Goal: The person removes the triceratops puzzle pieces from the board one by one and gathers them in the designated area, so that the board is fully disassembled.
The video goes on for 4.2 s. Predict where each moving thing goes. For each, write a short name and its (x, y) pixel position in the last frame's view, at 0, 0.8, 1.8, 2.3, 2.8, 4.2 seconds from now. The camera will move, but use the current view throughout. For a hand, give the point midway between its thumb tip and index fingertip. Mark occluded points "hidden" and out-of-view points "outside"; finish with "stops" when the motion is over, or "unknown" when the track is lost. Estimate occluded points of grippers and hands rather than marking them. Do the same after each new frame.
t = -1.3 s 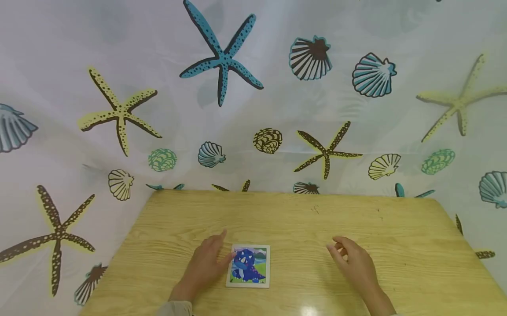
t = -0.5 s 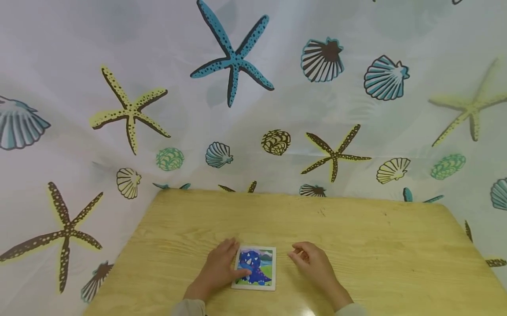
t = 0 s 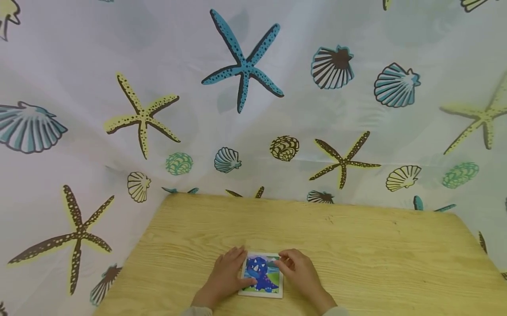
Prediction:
right hand: (260, 248) (241, 249) stops

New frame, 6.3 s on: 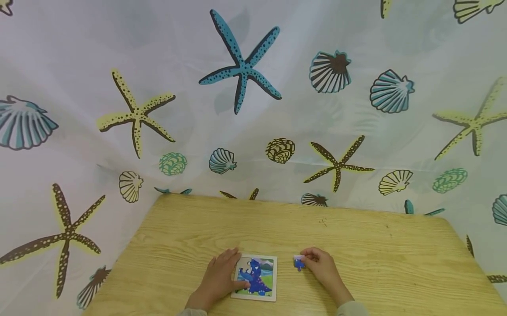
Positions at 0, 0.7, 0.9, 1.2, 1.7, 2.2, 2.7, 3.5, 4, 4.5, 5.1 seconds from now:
blue puzzle piece with lilac edge: (256, 264) (256, 264) (256, 264) (256, 264) (256, 264) (256, 264) (256, 264) (255, 264) (255, 263) (256, 262) (270, 254)
right hand: (283, 246) (284, 245) (284, 245) (281, 243) (259, 244) (243, 248) (239, 252) (237, 255) (238, 252) (241, 251) (258, 241)

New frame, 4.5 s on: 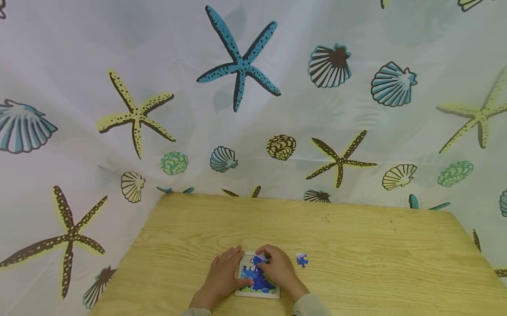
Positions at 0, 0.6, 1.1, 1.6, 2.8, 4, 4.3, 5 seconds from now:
blue puzzle piece with lilac edge: (259, 260) (273, 252) (305, 251) (318, 257) hidden (318, 259) stops
right hand: (244, 249) (261, 239) (289, 239) (300, 244) (291, 244) (256, 251) stops

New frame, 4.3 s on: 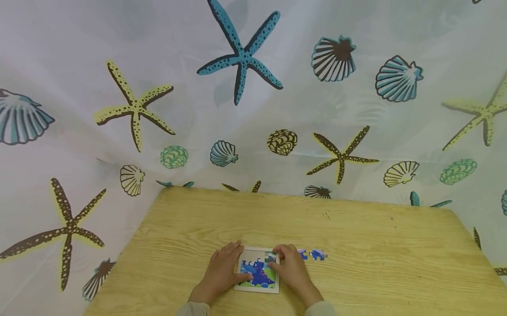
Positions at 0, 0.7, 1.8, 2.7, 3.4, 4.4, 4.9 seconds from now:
gray-green mountain corner puzzle piece: (270, 257) (270, 257) (277, 254) (332, 255) (337, 258) stops
right hand: (256, 248) (256, 247) (266, 240) (315, 241) (320, 244) (307, 240) (270, 244)

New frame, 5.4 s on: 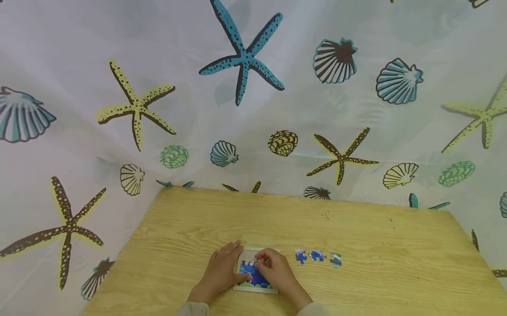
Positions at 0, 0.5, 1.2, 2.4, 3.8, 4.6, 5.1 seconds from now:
light blue side puzzle piece: (246, 268) (246, 268) (247, 268) (284, 263) (303, 271) stops
right hand: (242, 250) (238, 255) (239, 254) (271, 247) (288, 254) (263, 249) (250, 252)

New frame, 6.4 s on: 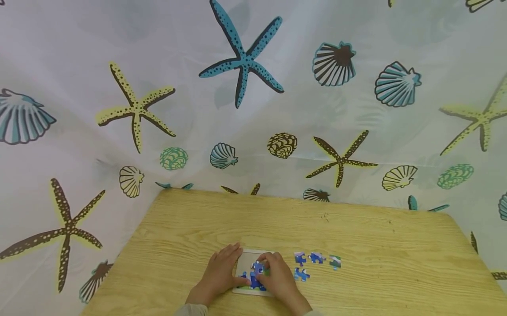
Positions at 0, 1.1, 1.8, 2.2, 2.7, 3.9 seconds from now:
dark blue puzzle piece: (258, 269) (278, 267) (320, 274) stops
right hand: (244, 257) (266, 253) (303, 257) (302, 257) (304, 256) (255, 256)

